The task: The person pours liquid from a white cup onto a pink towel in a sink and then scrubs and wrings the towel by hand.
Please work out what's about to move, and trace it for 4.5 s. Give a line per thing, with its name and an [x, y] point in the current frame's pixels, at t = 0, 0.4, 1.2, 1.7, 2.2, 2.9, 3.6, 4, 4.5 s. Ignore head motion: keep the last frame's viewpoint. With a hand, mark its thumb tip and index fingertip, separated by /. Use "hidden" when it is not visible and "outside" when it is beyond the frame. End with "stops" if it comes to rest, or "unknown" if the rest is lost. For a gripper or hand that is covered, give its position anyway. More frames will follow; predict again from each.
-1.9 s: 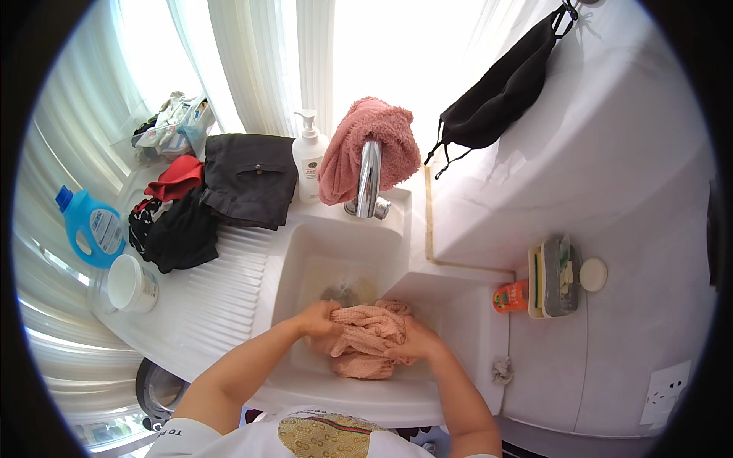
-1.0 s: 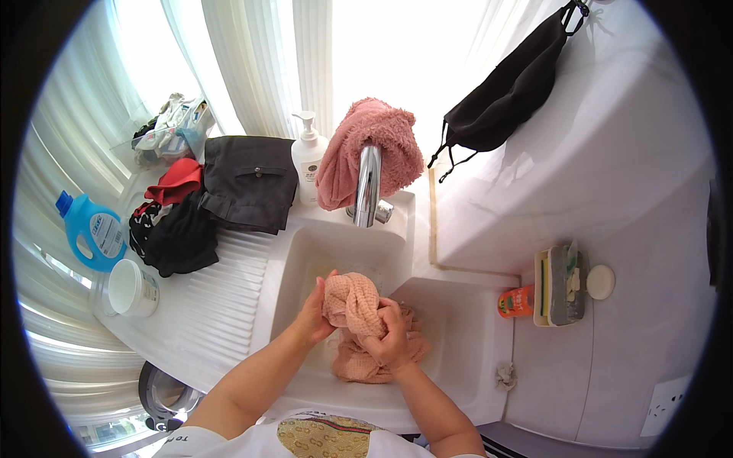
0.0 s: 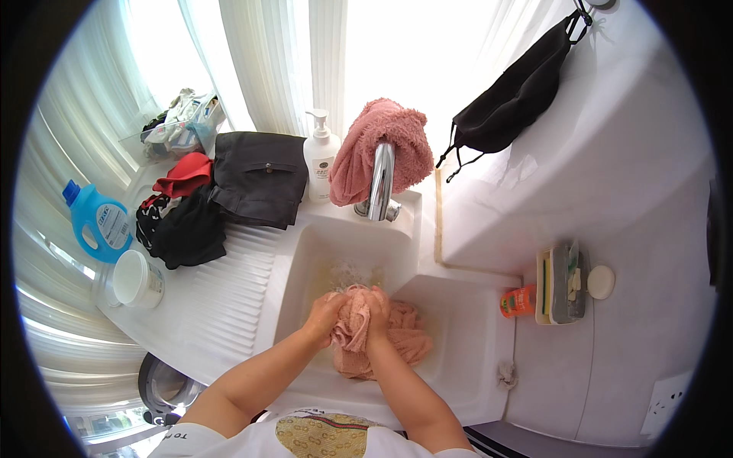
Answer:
peach-pink waffle towel: [369, 332] [351, 326] [258, 317] [288, 307] [288, 308] [293, 338] [292, 309] [294, 324] [295, 319]
left hand: [345, 289]/[349, 294] [321, 277]/[320, 282] [216, 303]/[213, 292] [245, 271]/[243, 264] [239, 263]/[232, 263] [229, 331]/[224, 317] [233, 272]/[226, 267] [234, 302]/[227, 298] [240, 280]/[234, 279]
right hand: [366, 291]/[363, 291] [352, 284]/[352, 288] [252, 292]/[263, 276] [239, 284]/[251, 263] [242, 280]/[249, 269] [243, 346]/[253, 322] [242, 296]/[253, 279] [245, 319]/[248, 303] [240, 303]/[251, 288]

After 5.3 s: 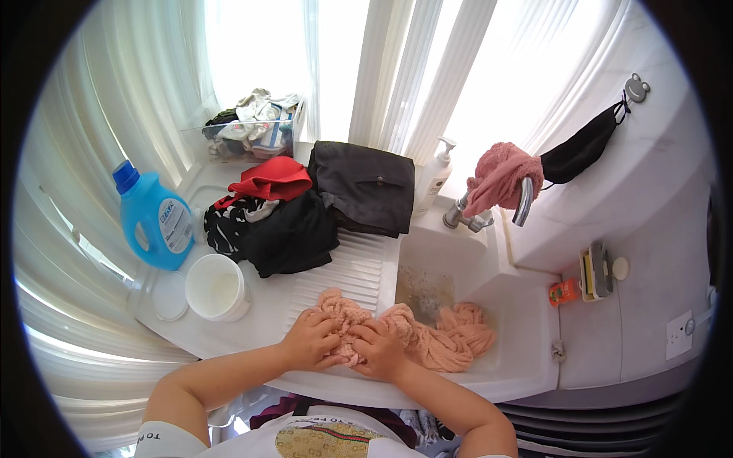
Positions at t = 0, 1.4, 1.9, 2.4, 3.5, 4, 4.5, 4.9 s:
peach-pink waffle towel: [403, 330] [442, 319] [413, 329] [408, 331] [412, 324] [411, 318] [412, 313] [408, 323]
left hand: [344, 346]/[337, 332] [423, 261]/[434, 274] [337, 300]/[338, 290] [347, 332]/[344, 306] [349, 309]/[343, 305] [349, 284]/[340, 285] [352, 276]/[344, 277] [348, 307]/[338, 303]
right hand: [349, 349]/[359, 336] [448, 310]/[441, 291] [352, 336]/[365, 298] [339, 334]/[356, 324] [344, 323]/[351, 302] [346, 305]/[355, 291] [348, 298]/[358, 287] [342, 329]/[351, 316]

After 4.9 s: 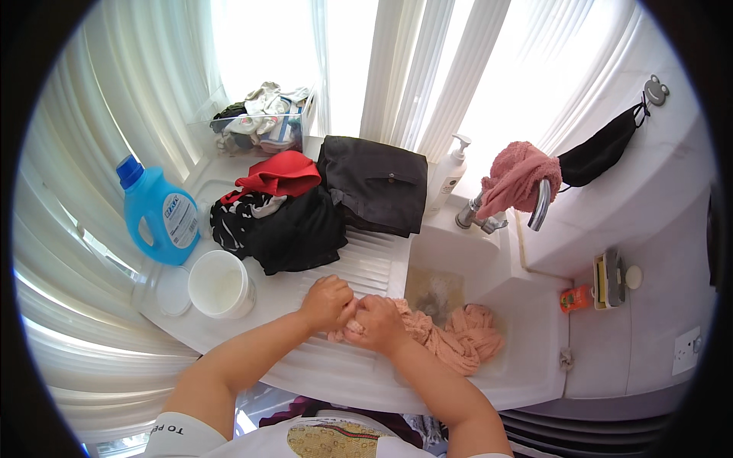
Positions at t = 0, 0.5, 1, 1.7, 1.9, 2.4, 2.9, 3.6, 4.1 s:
peach-pink waffle towel: [416, 326] [424, 326] [436, 312] [450, 313] [418, 304] [359, 312] [361, 316] [371, 304] [374, 293]
left hand: [355, 307]/[346, 304] [360, 291]/[347, 289] [422, 285]/[418, 281] [445, 263]/[449, 265] [366, 246]/[374, 237] [305, 297]/[293, 259] [341, 334]/[347, 315] [376, 282]/[360, 265] [370, 272]/[358, 259]
right hand: [349, 330]/[358, 317] [364, 309]/[369, 286] [450, 285]/[428, 283] [424, 337]/[429, 312] [416, 322]/[421, 300] [362, 325]/[367, 295] [349, 352]/[360, 318] [363, 292]/[378, 273] [364, 289]/[383, 257]

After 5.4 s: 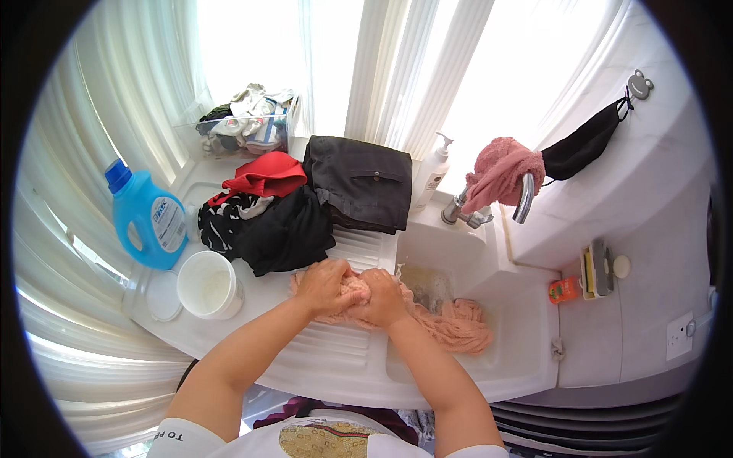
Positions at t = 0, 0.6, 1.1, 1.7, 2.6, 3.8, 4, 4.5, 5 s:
peach-pink waffle towel: [366, 303] [402, 304] [406, 302] [401, 314] [390, 307] [379, 300] [382, 282] [385, 319] [379, 272]
left hand: [361, 299]/[351, 275] [374, 313]/[362, 289] [372, 291]/[364, 283] [346, 301]/[339, 288] [344, 300]/[333, 304] [265, 308]/[282, 305] [285, 326]/[268, 307] [358, 320]/[363, 287] [297, 315]/[307, 276]
right hand: [347, 311]/[356, 282] [351, 324]/[366, 290] [347, 309]/[372, 294] [338, 336]/[356, 295] [330, 329]/[344, 298] [416, 300]/[416, 280] [420, 283]/[413, 262] [385, 350]/[393, 301] [401, 278]/[407, 263]

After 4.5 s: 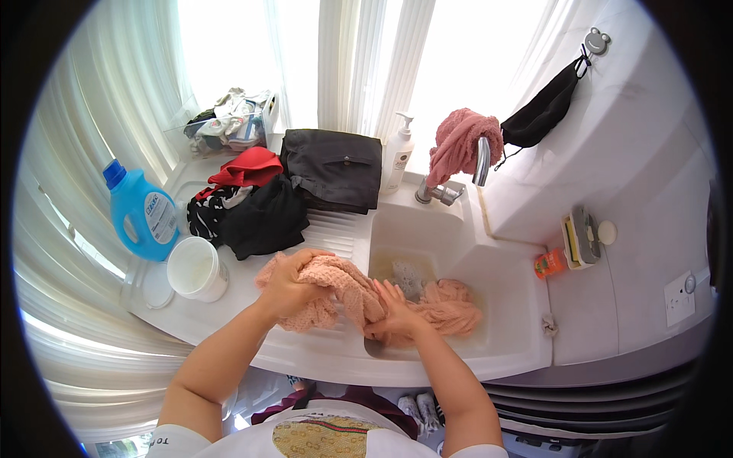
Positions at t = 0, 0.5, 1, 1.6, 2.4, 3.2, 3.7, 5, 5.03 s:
peach-pink waffle towel: [361, 295] [347, 245] [334, 293] [332, 296] [336, 286] [329, 278] [328, 274] [339, 301] [338, 297]
left hand: [327, 291]/[332, 259] [270, 287]/[275, 247] [321, 294]/[327, 272] [316, 309]/[318, 292] [328, 282]/[324, 269] [319, 246]/[309, 243] [328, 249]/[320, 249] [321, 298]/[313, 293] [321, 289]/[313, 284]
right hand: [367, 330]/[373, 282] [372, 252]/[378, 239] [330, 300]/[334, 273] [322, 311]/[317, 290] [332, 299]/[336, 285] [317, 265]/[327, 249] [324, 264]/[336, 248] [320, 315]/[329, 290] [318, 308]/[328, 283]

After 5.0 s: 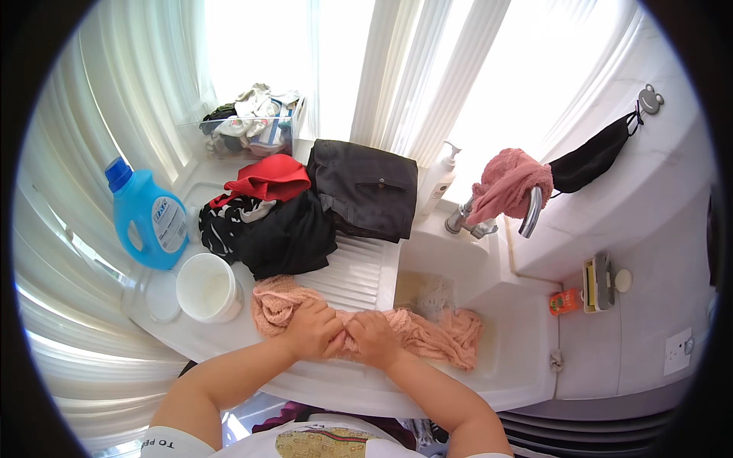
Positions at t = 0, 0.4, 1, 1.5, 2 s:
left hand: [344, 317]/[336, 311] [345, 364]/[336, 347] [348, 318]/[338, 313] [346, 318]/[337, 317] [351, 340]/[340, 325]
right hand: [339, 335]/[351, 310] [343, 366]/[350, 346] [340, 333]/[351, 318] [342, 337]/[351, 316] [338, 350]/[349, 327]

